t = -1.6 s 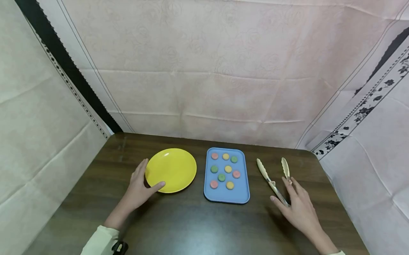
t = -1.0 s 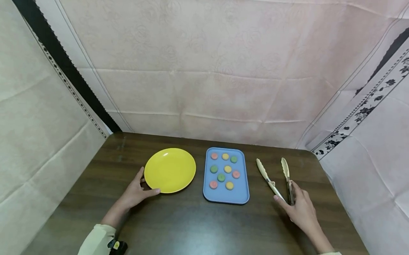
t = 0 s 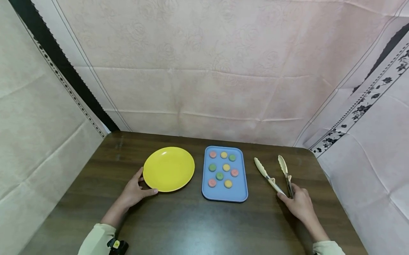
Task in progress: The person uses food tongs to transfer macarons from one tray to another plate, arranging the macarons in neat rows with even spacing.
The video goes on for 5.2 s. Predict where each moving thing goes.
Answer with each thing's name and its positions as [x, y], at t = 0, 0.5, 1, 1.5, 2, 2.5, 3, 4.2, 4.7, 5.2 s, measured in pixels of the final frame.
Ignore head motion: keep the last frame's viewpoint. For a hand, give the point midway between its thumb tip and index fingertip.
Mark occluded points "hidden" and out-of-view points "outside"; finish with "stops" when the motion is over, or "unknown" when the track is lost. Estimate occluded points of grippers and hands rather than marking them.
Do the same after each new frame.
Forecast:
cream and steel food tongs: [279, 180] [284, 178] [285, 178] [274, 180] [262, 188] [257, 192] [257, 192] [219, 153] [198, 152] [185, 155]
yellow macaron: [228, 183] [228, 183] [228, 183] [228, 183] [228, 183] [228, 183] [228, 183] [191, 152] [172, 152] [163, 155]
right hand: [282, 189] [285, 186] [290, 186] [281, 186] [270, 193] [265, 196] [264, 196] [226, 156] [203, 155] [192, 158]

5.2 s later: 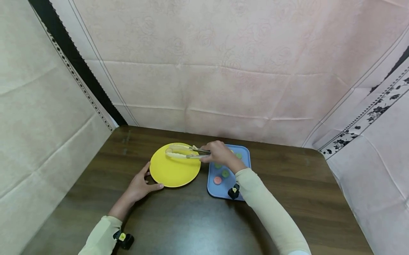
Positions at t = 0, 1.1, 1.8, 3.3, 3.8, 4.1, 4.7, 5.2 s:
cream and steel food tongs: [192, 152] [207, 149] [235, 167] [246, 189] [244, 183] [236, 171] [211, 155] [201, 157]
pink macaron: [217, 180] [217, 180] [217, 180] [217, 180] [215, 174] [208, 162] [186, 150] [178, 152]
right hand: [198, 155] [213, 154] [243, 171] [251, 193] [249, 188] [243, 176] [217, 158] [207, 160]

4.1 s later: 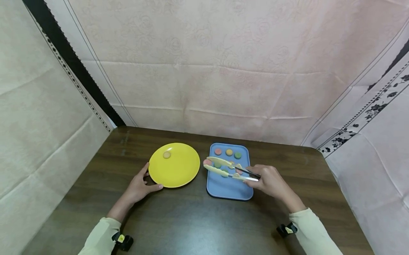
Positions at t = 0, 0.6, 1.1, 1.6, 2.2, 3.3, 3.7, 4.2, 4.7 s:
cream and steel food tongs: [235, 171] [210, 155] [200, 156] [199, 157] [213, 155] [248, 178] [250, 182] stops
pink macaron: [207, 162] [184, 150] [177, 152] stops
right hand: [242, 175] [216, 158] [205, 160] [204, 160] [220, 158] [255, 184] [257, 187] stops

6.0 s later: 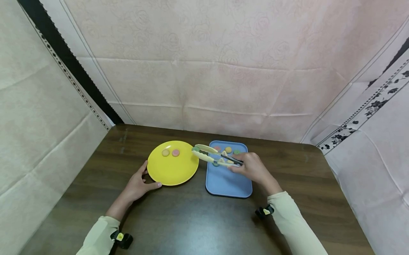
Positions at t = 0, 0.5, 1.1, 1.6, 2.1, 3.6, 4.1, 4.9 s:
cream and steel food tongs: [221, 157] [211, 156] [207, 157] [218, 155] [247, 166] [264, 178] [252, 166] [201, 159]
green macaron: [196, 149] [188, 150] [185, 153] stops
pink macaron: hidden hidden hidden hidden hidden [239, 168] [226, 156] [176, 154]
right hand: [227, 162] [217, 161] [213, 161] [225, 160] [253, 171] [272, 183] [258, 172] [206, 164]

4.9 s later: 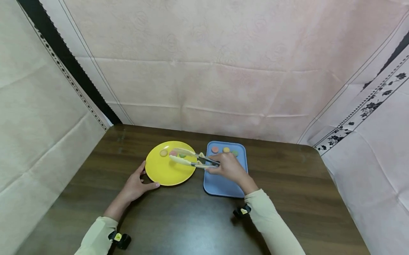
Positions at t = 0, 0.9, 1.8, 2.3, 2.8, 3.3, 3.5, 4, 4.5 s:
cream and steel food tongs: [199, 159] [185, 164] [223, 155] [245, 163] [254, 168] [254, 170] [254, 171] [253, 166] [234, 158]
pink macaron: [174, 154] [162, 161] stops
yellow macaron: [229, 162] [229, 162] [229, 162] [229, 162] [229, 162] [229, 162] [229, 163] [226, 156] [205, 148]
right hand: [204, 164] [191, 167] [229, 160] [252, 168] [261, 173] [261, 175] [261, 176] [259, 172] [240, 163]

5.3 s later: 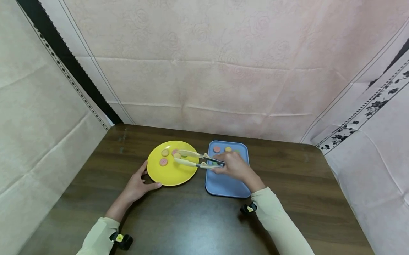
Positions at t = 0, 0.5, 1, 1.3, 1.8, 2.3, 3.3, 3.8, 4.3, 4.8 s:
cream and steel food tongs: [203, 160] [199, 163] [204, 162] [218, 161] [242, 164] [242, 170] [242, 169] [229, 161] [212, 161] [208, 164]
green macaron: [216, 162] [216, 162] [216, 162] [216, 162] [216, 162] [216, 162] [217, 159] [201, 151] [186, 155] [183, 160]
right hand: [209, 164] [205, 168] [210, 166] [224, 165] [249, 169] [248, 174] [248, 174] [234, 166] [218, 166] [214, 169]

